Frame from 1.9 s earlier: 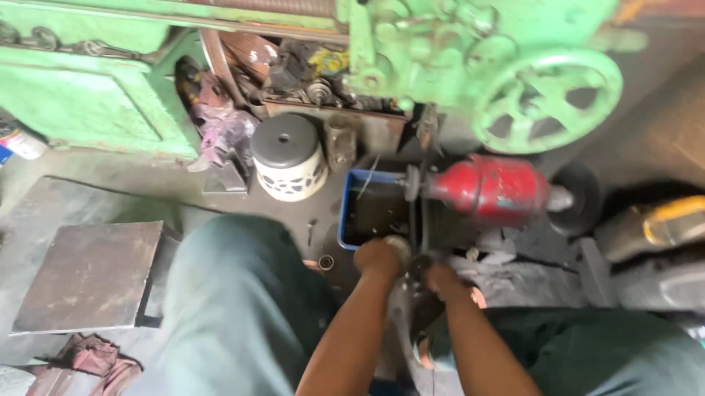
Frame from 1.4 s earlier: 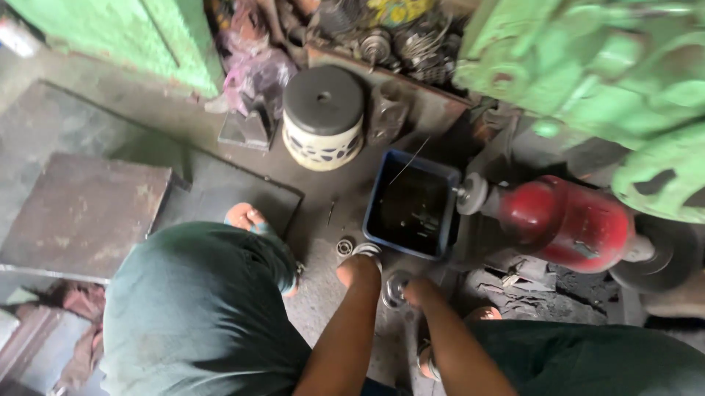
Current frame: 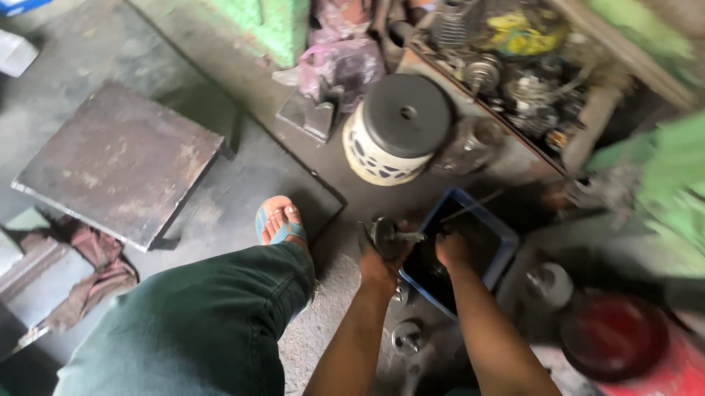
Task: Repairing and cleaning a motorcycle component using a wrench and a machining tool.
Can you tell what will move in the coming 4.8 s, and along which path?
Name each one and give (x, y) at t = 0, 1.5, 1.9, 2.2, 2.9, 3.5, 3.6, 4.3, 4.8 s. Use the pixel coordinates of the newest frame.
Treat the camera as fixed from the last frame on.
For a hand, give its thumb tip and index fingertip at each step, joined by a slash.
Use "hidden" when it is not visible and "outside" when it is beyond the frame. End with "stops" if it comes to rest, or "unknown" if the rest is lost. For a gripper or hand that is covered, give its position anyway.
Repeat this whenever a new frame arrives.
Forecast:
crankshaft half (metal disc with shaft): (386, 238) (496, 305) (511, 319) (519, 327) (493, 314) (446, 292) (452, 296) (483, 333) (464, 286)
thin bent metal wire: (468, 208) hidden hidden hidden outside (505, 322) (526, 323) (670, 389) (612, 367)
left hand: (355, 226)/(384, 218) (455, 280)/(520, 273) (469, 290)/(537, 289) (479, 290)/(544, 297) (483, 294)/(524, 290) (444, 265)/(481, 280) (443, 266)/(492, 285) (467, 297)/(504, 305) (427, 262)/(485, 259)
right hand: (437, 233)/(443, 228) outside outside outside outside outside outside outside outside

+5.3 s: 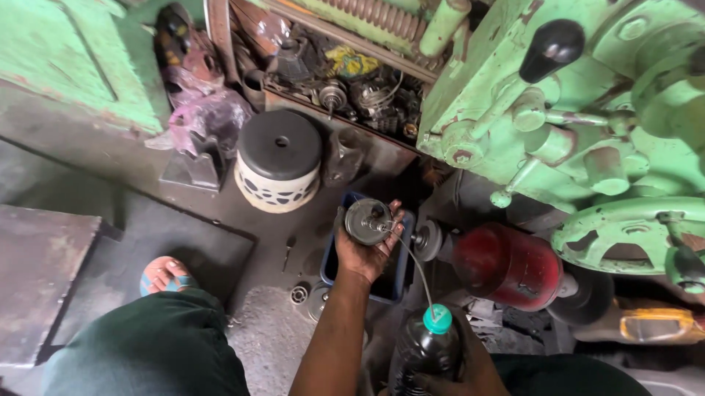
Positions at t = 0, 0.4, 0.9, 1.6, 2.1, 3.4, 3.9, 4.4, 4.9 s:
crankshaft half (metal disc with shaft): (368, 221) (376, 222) (386, 228) (392, 229) (391, 230) (381, 222) (385, 229) (391, 233) (390, 234)
thin bent metal wire: (416, 264) (421, 269) (426, 275) (438, 283) (439, 284) (446, 210) (434, 221) (447, 218) (460, 215)
dark plastic bottle with green cap: (430, 354) (422, 318) (423, 331) (440, 329) (441, 333) (403, 308) (407, 315) stops
left hand: (338, 208)/(382, 199) (350, 208)/(392, 202) (361, 214)/(401, 212) (366, 212)/(408, 214) (366, 214)/(408, 215) (354, 213)/(384, 204) (356, 219)/(386, 211) (366, 220)/(402, 218) (366, 220)/(401, 219)
right hand: (422, 379)/(437, 306) (426, 330)/(420, 311) (436, 359)/(423, 344) (453, 324)/(425, 322) (454, 351)/(425, 348) (403, 313)/(417, 295) (431, 235)/(436, 211) (451, 227)/(448, 216) (465, 214)/(459, 207)

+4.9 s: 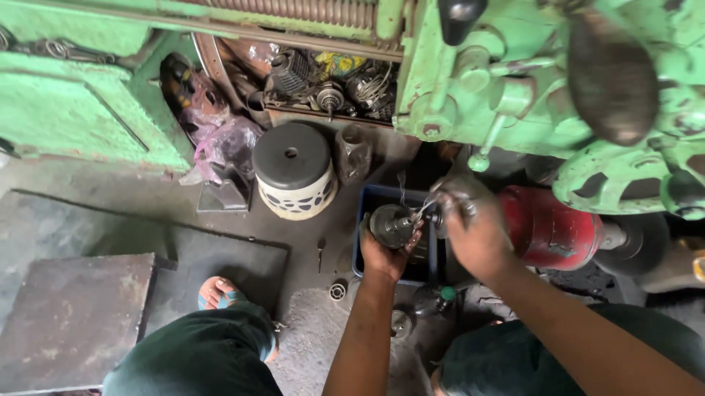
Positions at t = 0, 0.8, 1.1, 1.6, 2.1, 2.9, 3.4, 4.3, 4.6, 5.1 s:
thin bent metal wire: (437, 197) (450, 202) (431, 208) (443, 197) (444, 190) (443, 188) (441, 196) (439, 206) (443, 194) (427, 217)
right hand: (442, 195)/(436, 189) (435, 207)/(425, 215) (424, 209)/(423, 201) (431, 210)/(419, 204) (426, 207)/(417, 202) (429, 201)/(421, 192) (432, 212)/(426, 211) (442, 205)/(433, 204) (429, 219)/(422, 214) (423, 224)/(418, 213)

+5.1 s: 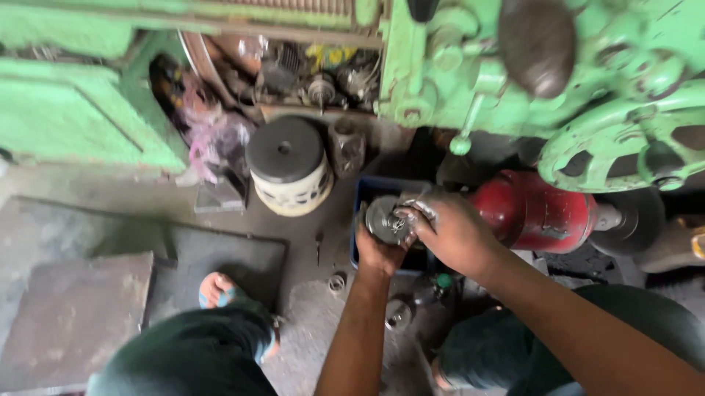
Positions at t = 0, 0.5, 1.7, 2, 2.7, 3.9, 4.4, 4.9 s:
crankshaft half (metal disc with shaft): (387, 219) (383, 215) (385, 221) (380, 219) (381, 222) (377, 220) (381, 226) (330, 240)
thin bent metal wire: (416, 206) (417, 213) (447, 193) (427, 196) (437, 181) (449, 175) (432, 199) hidden
left hand: (360, 206)/(390, 199) (359, 207)/(391, 198) (356, 212)/(392, 204) (353, 210)/(389, 203) (354, 214)/(390, 206) (348, 211)/(386, 203) (353, 220)/(386, 209) (307, 241)/(333, 216)
right hand: (412, 213)/(407, 203) (414, 215)/(404, 205) (421, 200)/(417, 206) (417, 201)/(409, 202) (417, 189)/(414, 198) (416, 195)/(410, 201) (412, 209)/(406, 206) (403, 230)/(388, 205)

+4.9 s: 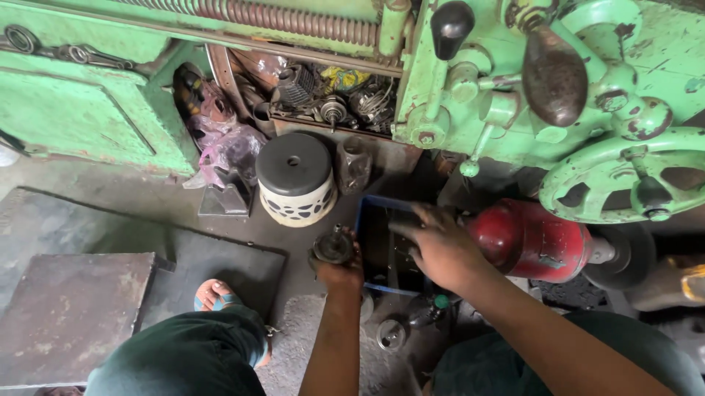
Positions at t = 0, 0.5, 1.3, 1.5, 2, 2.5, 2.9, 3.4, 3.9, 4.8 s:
crankshaft half (metal disc with shaft): (333, 249) (385, 220) (389, 217) (375, 224) (378, 221) (362, 214) (374, 217) (378, 219) (378, 223) (384, 230)
dark plastic bottle with green cap: (426, 310) (426, 310) (426, 310) (426, 310) (409, 302) (407, 302) (434, 315) (432, 326) (423, 321) (418, 323)
left hand: (310, 248)/(337, 225) (349, 211)/(385, 203) (351, 210)/(391, 203) (350, 214)/(384, 204) (352, 209)/(384, 197) (337, 218)/(363, 196) (342, 216)/(375, 196) (347, 215)/(384, 197) (348, 218)/(381, 204) (359, 214)/(393, 214)
right hand: (409, 243)/(396, 217) (403, 210)/(398, 204) (397, 218)/(392, 207) (402, 250)/(406, 239) (406, 322)/(414, 290) (420, 294)/(420, 284) (447, 292)/(426, 317) (428, 293)/(423, 323) (417, 289)/(414, 311) (422, 308)/(417, 312)

